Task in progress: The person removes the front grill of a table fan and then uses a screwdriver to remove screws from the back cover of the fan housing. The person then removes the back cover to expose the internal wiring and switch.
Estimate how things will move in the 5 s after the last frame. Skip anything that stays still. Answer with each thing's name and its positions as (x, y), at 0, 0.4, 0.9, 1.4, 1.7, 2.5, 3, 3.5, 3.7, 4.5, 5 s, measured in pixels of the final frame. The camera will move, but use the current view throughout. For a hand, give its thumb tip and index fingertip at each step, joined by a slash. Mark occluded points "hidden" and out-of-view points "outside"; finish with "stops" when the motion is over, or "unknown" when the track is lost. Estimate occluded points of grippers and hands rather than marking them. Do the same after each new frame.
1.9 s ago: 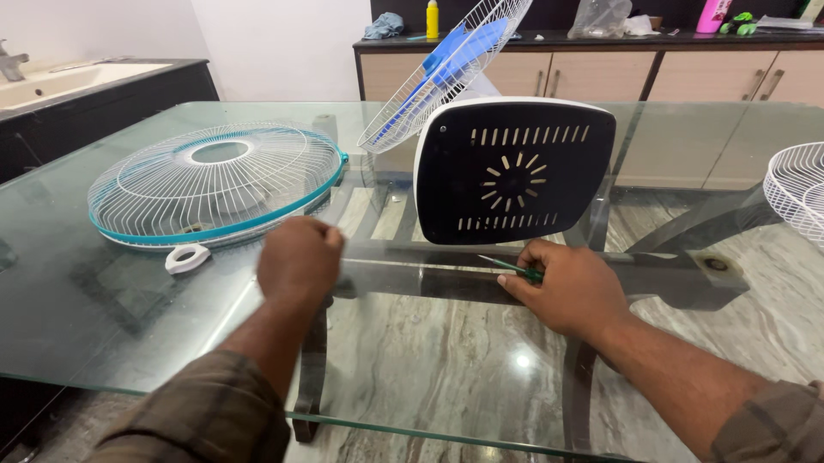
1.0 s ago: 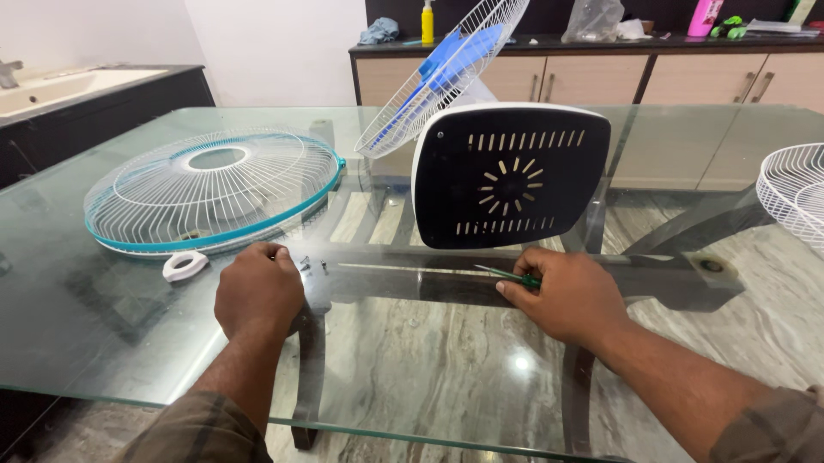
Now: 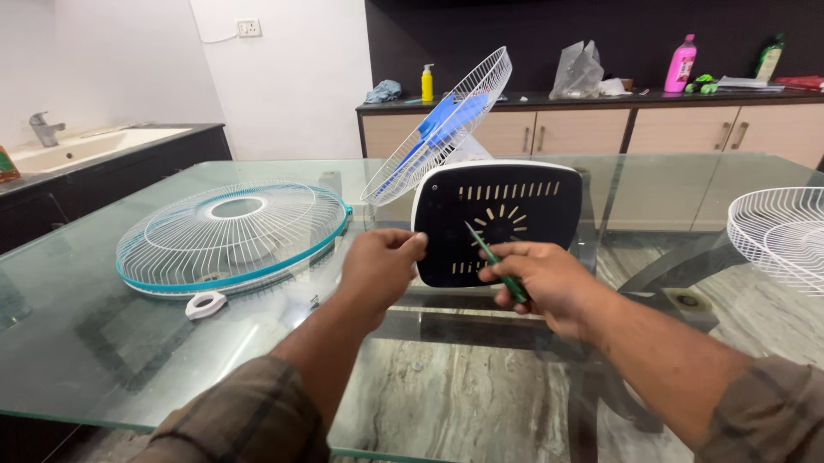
green-handled screwdriver: (497, 264) (462, 239) (451, 239) (454, 238) (453, 234) (458, 234) (455, 229) (452, 230) (458, 229) stops
left hand: (423, 238)/(424, 245) (447, 202)/(451, 212) (440, 209)/(445, 215) (440, 206)/(442, 213) (436, 205)/(415, 204) (444, 207)/(432, 184) (449, 208)/(433, 191) (439, 201)/(431, 187) (448, 197)/(426, 180) (441, 194)/(418, 183) (434, 199)/(414, 184)
right hand: (501, 266)/(487, 257) (461, 235)/(443, 233) (464, 237)/(441, 243) (468, 234)/(445, 241) (467, 228)/(449, 236) (457, 232)/(456, 237) (443, 246)/(451, 232) (465, 230)/(456, 236) (458, 235)/(463, 239) (469, 230)/(459, 237) (481, 222)/(463, 234)

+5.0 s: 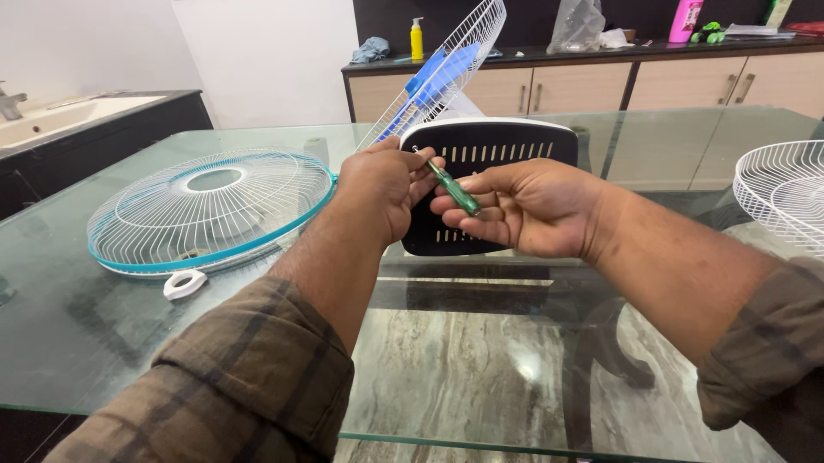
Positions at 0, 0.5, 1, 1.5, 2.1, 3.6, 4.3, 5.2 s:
left hand: (418, 157)/(397, 142) (421, 156)/(398, 141) (406, 149)/(408, 152) (398, 146)/(406, 147) (423, 151)/(403, 138) (417, 152)/(402, 139) (418, 153)/(399, 139) (404, 156)/(387, 143)
right hand: (469, 180)/(450, 194) (447, 170)/(436, 193) (445, 191)/(451, 180) (446, 210)/(452, 192) (429, 197)/(442, 191) (443, 165)/(438, 183) (445, 167)/(438, 190) (455, 167)/(431, 179)

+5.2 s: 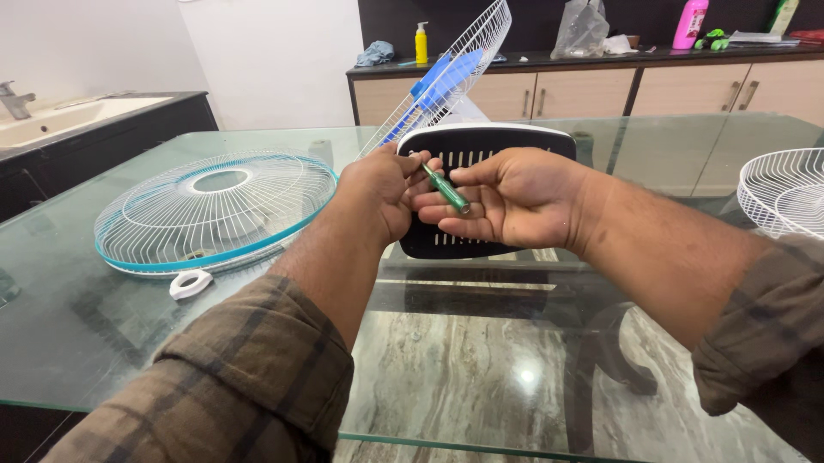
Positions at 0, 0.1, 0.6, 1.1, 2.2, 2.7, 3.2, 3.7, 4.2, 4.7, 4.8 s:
green-handled screwdriver: (442, 185) (441, 186) (447, 188) (441, 187) (595, 228) (596, 228) (598, 226) (598, 226) (594, 227) (601, 116) (574, 126)
left hand: (408, 158)/(391, 145) (408, 158)/(391, 144) (417, 156)/(401, 145) (410, 153)/(406, 145) (415, 156)/(408, 155) (382, 152)/(377, 163) (389, 133)/(398, 144) (393, 154)/(383, 155) (395, 149)/(385, 153) (393, 146)/(378, 150) (392, 149)/(377, 152)
right hand: (458, 169)/(434, 181) (454, 174)/(434, 184) (436, 168)/(435, 181) (440, 202)/(461, 185) (590, 234)/(596, 220) (592, 233)/(597, 220) (594, 232)/(599, 219) (593, 232)/(596, 220) (586, 232)/(587, 222) (565, 143)/(578, 140) (539, 162)/(558, 144)

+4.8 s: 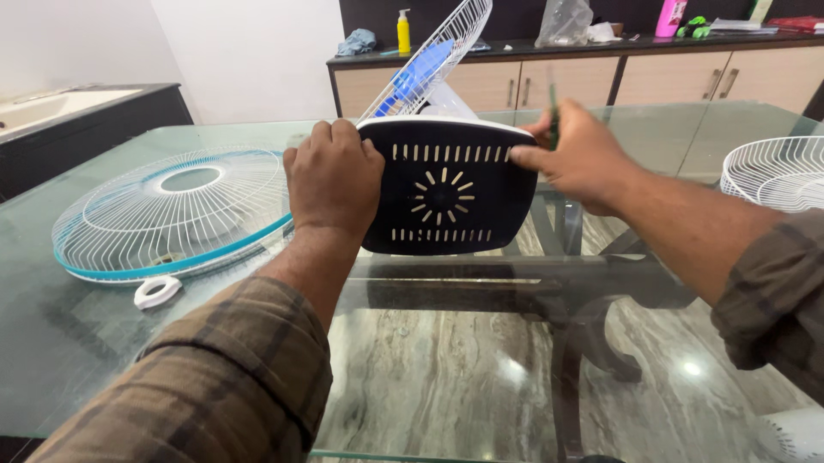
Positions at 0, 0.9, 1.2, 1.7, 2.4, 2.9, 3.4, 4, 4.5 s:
green-handled screwdriver: (554, 116) (552, 113) (554, 113) (556, 112) (561, 202) (565, 207) (577, 206) (559, 208) (555, 223)
left hand: (368, 142)/(352, 146) (373, 143)/(371, 130) (369, 136)/(366, 140) (373, 138)/(364, 126) (267, 264)/(259, 263) (269, 295)/(266, 289) (280, 264)/(268, 244) (381, 237)/(359, 221) (380, 240)/(358, 229)
right hand: (519, 153)/(539, 134) (526, 156)/(542, 140) (527, 156)/(543, 140) (529, 153)/(547, 139) (520, 219)/(544, 221) (522, 227)/(547, 225) (538, 228)/(558, 217) (526, 221)/(537, 215) (513, 239)/(521, 231)

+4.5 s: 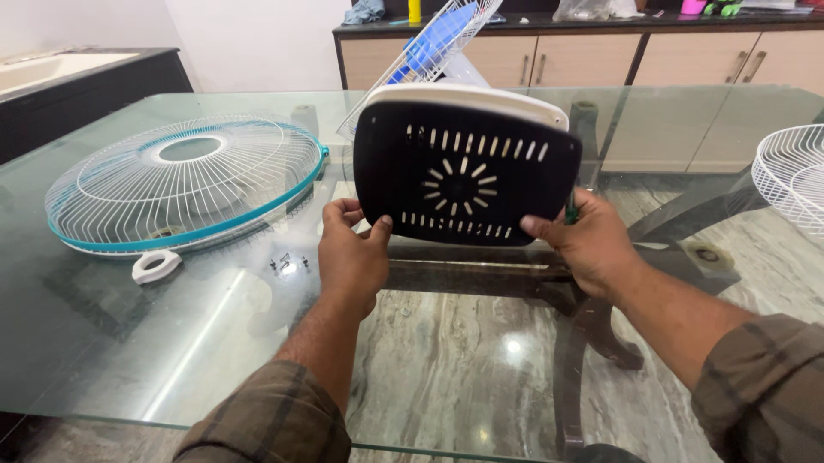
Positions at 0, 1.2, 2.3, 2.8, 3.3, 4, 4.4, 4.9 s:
green-handled screwdriver: (572, 206) (630, 231) hidden (631, 185) (503, 237) (507, 228) (474, 229) (465, 245)
black vented base cover: (462, 176) (653, 134) (635, 194) (643, 204) stops
white table fan with blue blades: (453, 84) (453, 112) (453, 112) (453, 112) (453, 112) (469, 116) (480, 117) (479, 113)
left hand: (386, 219)/(362, 206) (399, 221)/(384, 213) (401, 224)/(379, 200) (393, 221)/(380, 209) (398, 230)/(387, 218) (431, 231)/(414, 186) (437, 243)/(422, 191) (436, 238)/(430, 190)
right hand: (525, 222)/(534, 213) (654, 191)/(640, 204) (648, 219)/(692, 229) (602, 193)/(617, 189) (500, 252)/(487, 236) (511, 245)/(494, 243) (484, 241)/(472, 248) (456, 232)/(449, 242)

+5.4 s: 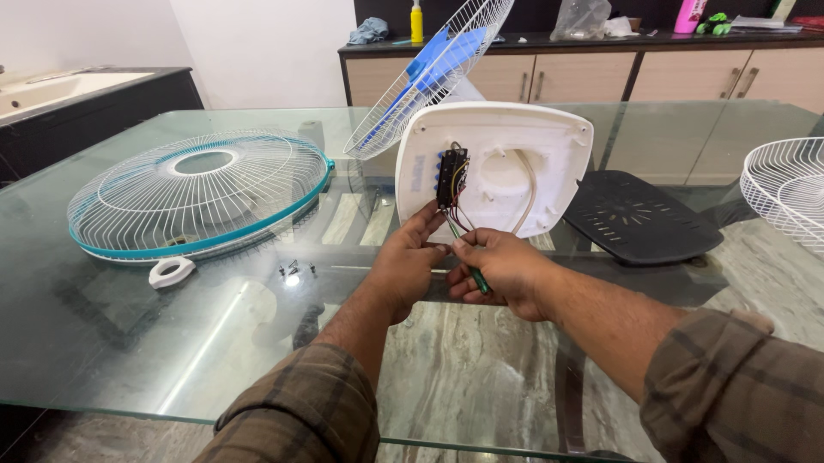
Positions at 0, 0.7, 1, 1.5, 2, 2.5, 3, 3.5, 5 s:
green-handled screwdriver: (469, 256) (472, 267) (467, 264) (462, 257) (456, 265) (459, 261) (453, 263) (455, 254) (495, 251)
left hand: (441, 250)/(435, 203) (454, 224)/(457, 232) (452, 226)/(452, 234) (454, 227)/(439, 215) (453, 231)/(440, 221) (450, 231)/(452, 234) (441, 228)/(451, 228) (445, 223)/(452, 225) (444, 212)/(449, 227)
right hand: (455, 241)/(452, 253) (459, 240)/(446, 259) (473, 251)/(449, 257) (459, 260)/(460, 255) (465, 261)/(457, 263) (460, 270)/(469, 261) (459, 277)/(454, 263) (452, 276)/(462, 256) (505, 260)/(491, 247)

